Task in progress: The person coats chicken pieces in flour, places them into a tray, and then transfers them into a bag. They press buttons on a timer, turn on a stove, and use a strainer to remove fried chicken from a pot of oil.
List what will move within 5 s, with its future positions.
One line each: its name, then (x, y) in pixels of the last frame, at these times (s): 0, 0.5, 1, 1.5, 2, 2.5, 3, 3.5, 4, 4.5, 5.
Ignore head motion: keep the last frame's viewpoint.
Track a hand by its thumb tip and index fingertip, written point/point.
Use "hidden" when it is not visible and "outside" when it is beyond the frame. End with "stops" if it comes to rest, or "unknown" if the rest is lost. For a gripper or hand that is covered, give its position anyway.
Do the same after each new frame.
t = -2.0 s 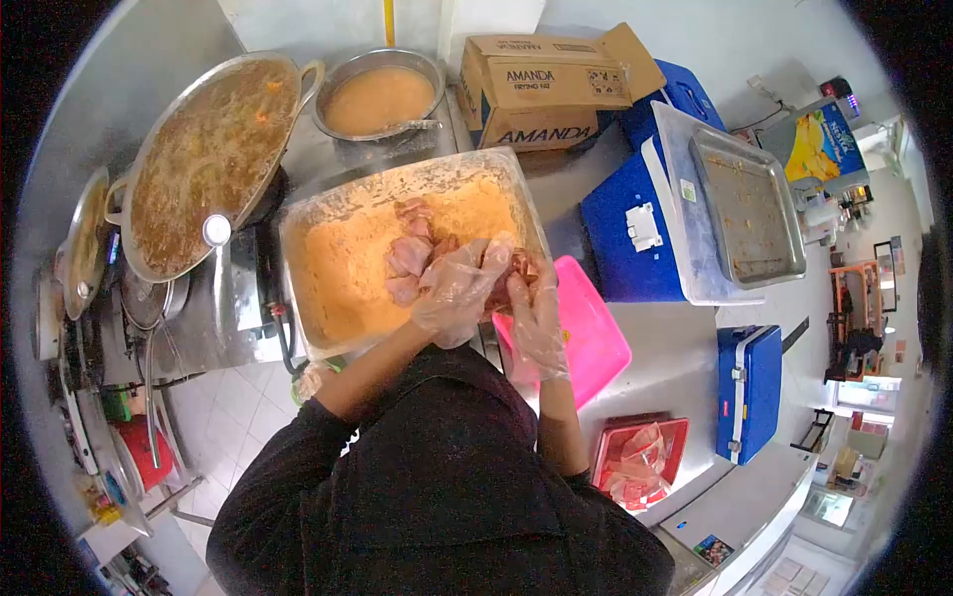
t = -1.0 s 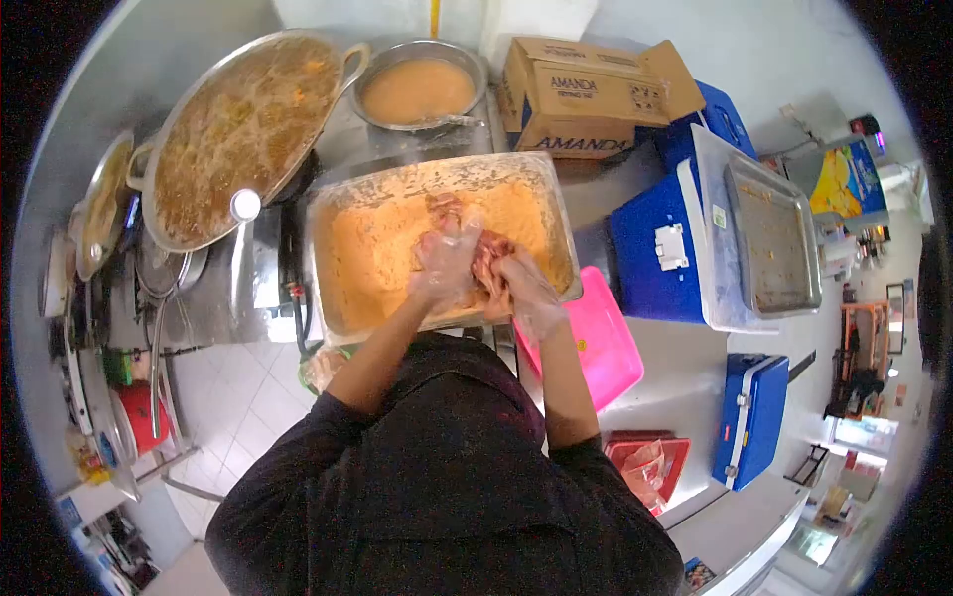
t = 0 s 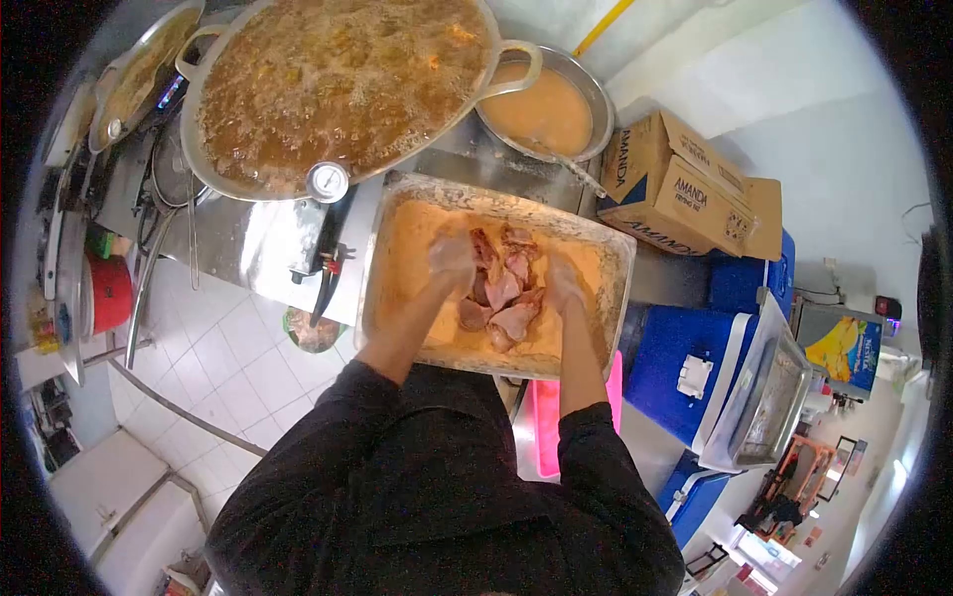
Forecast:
raw chicken pieces: (502, 291) (487, 302) (496, 304) (516, 301) (472, 282) (472, 282) (472, 282) (472, 282) (472, 282) (472, 282) hidden
crumpled clear plastic gloves: hidden hidden hidden hidden hidden hidden hidden (332, 402) (301, 386) (266, 344) hidden
left hand: (466, 249)/(455, 235) (475, 276)/(470, 272) (472, 255)/(475, 264) (502, 260)/(485, 251) (568, 308)/(561, 296) (549, 259)/(542, 252) (507, 359)/(496, 326) (288, 418)/(294, 407) (219, 434)/(227, 422) (265, 530)/(275, 529) (167, 448)/(173, 448)
right hand: (541, 258)/(554, 257) (509, 310)/(500, 279) (498, 250)/(507, 251) (568, 269)/(562, 268) (582, 273)/(565, 276) (529, 333)/(554, 304) (532, 277)/(538, 266) (322, 495)/(309, 484) (272, 399)/(272, 392) (275, 345)/(289, 335) (227, 380)/(229, 376)

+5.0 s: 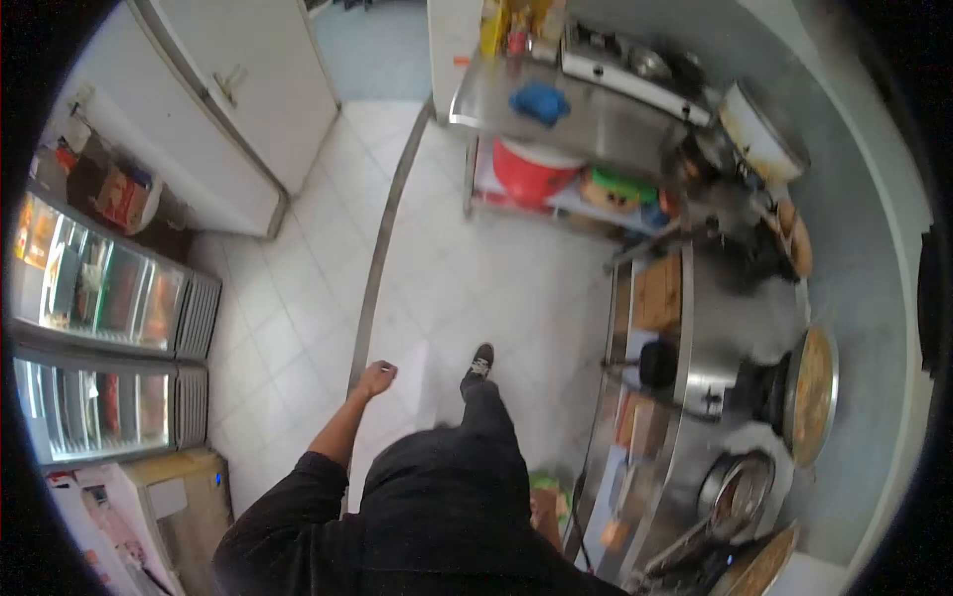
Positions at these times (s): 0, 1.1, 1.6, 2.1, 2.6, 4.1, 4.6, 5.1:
left hand: (394, 369)/(391, 371) outside stops
right hand: (527, 500)/(531, 501) (590, 192)/(588, 196) (587, 172)/(585, 177) (581, 175)/(579, 180) (580, 181)/(577, 187) (583, 199)/(578, 205) unknown

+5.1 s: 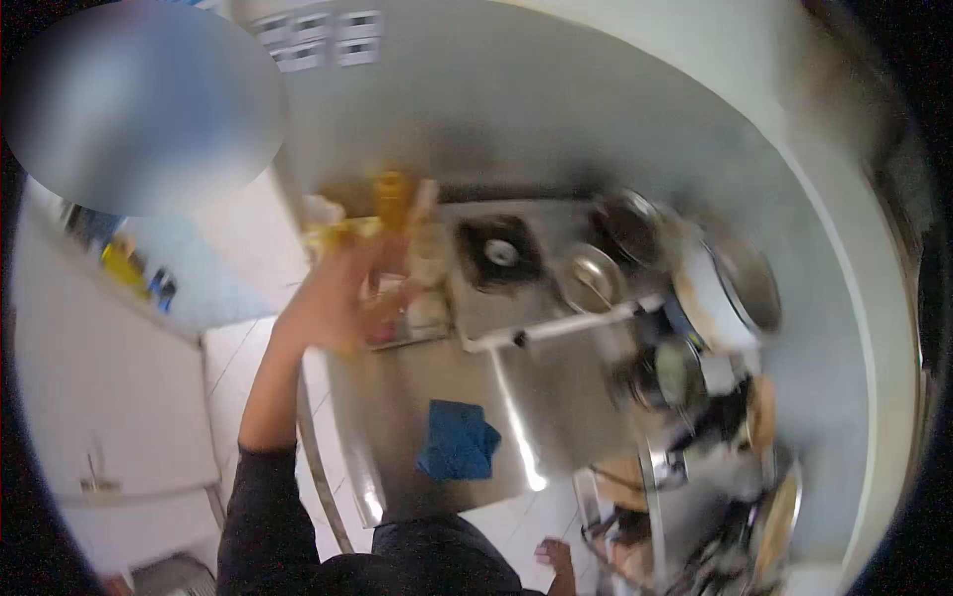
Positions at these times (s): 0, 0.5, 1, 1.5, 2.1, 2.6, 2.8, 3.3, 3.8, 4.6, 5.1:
small wire-handled skimmer: hidden (727, 594) (727, 594) (727, 594) (727, 594) (727, 594) (727, 594) outside outside (789, 564) (785, 562)
left hand: (413, 293)/(401, 251) (534, 587)/(531, 567) (514, 580)/(500, 574) outside outside outside outside outside (695, 585)/(686, 588) stops
right hand: (539, 546)/(537, 544) outside outside outside outside outside outside outside outside outside outside

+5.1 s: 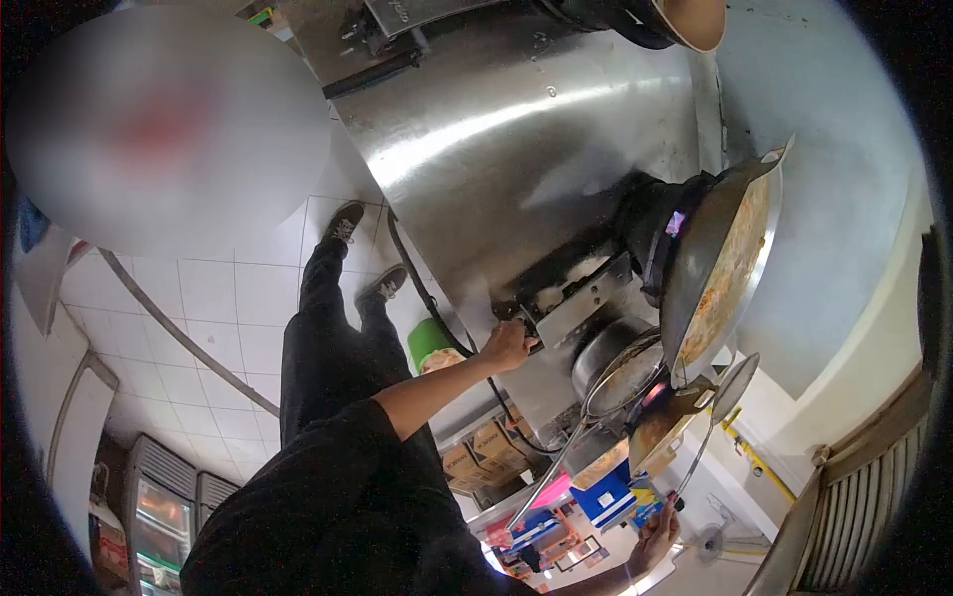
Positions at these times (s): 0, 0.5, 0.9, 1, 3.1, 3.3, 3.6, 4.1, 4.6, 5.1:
small wire-handled skimmer: (734, 387) (734, 324) (713, 313) (709, 302) hidden hidden hidden hidden (724, 315) (762, 435)
left hand: (534, 340)/(517, 339) (403, 310)/(384, 316) (220, 342)/(229, 360) (230, 354)/(240, 375) unknown
right hand: (675, 505)/(664, 517) (727, 424)/(727, 423) (722, 387)/(719, 384) (722, 381)/(719, 377) unknown

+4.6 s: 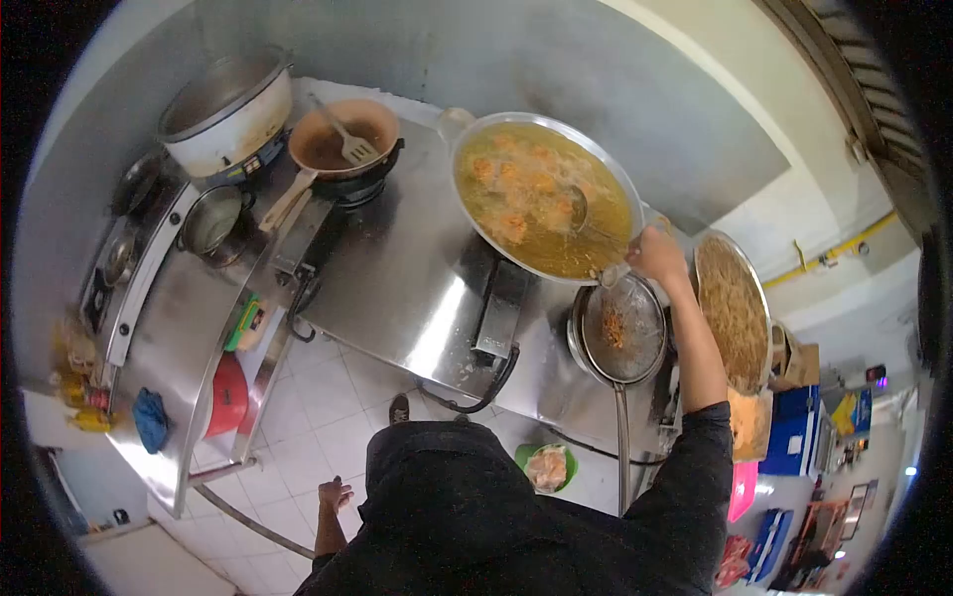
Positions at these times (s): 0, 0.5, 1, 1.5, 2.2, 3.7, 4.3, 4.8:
small wire-handled skimmer: (563, 209) (671, 207) (631, 329) (681, 339) (666, 351) (640, 366) (673, 384) (610, 196)
large mesh strainer with steel handle: (622, 326) (622, 326) (622, 326) (634, 331) (639, 333) (644, 356) (678, 382) (706, 229)
left hand: (337, 475)/(343, 481) (441, 395)/(437, 397) (597, 403)/(601, 424) (634, 456)/(630, 459) (560, 431)/(551, 413) (603, 391)/(599, 416) (597, 427)/(592, 448) (475, 268)/(473, 302)
right hand: (637, 252)/(641, 249) (693, 318)/(696, 318) (593, 415)/(603, 415) (666, 427)/(654, 426) (629, 410)/(612, 407) (630, 442)/(614, 433) (645, 526)/(627, 525) (692, 401)/(678, 411)

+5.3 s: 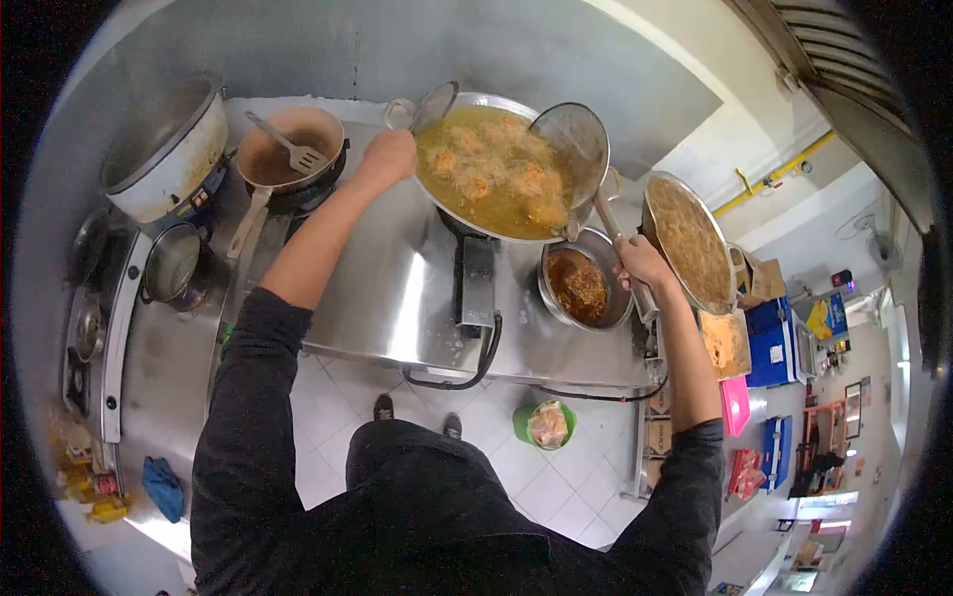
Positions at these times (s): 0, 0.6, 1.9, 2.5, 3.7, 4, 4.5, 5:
small wire-handled skimmer: (433, 107) (441, 107) (447, 152) (457, 133) (495, 86) (511, 98) (502, 105) (519, 90)
large mesh strainer with steel handle: (567, 153) (536, 168) (527, 181) (496, 161) (511, 162) (513, 161) (519, 165) (523, 169)
fried chicken pieces: (496, 168) (493, 163) (488, 163) (488, 158) (507, 160) (511, 159) stops
left hand: (401, 157)/(399, 154) (424, 142)/(423, 136) (426, 158)/(424, 173) (430, 176)/(423, 178) (471, 126)/(469, 120) (483, 123)/(473, 122) (465, 109)/(454, 106) (478, 92)/(473, 87)
right hand: (620, 240)/(617, 258) (539, 218)/(535, 224) (550, 243)/(547, 254) (525, 256)/(515, 255) (546, 242)/(528, 245) (547, 248)/(531, 250) (547, 252)/(534, 252) (545, 261)/(533, 262)

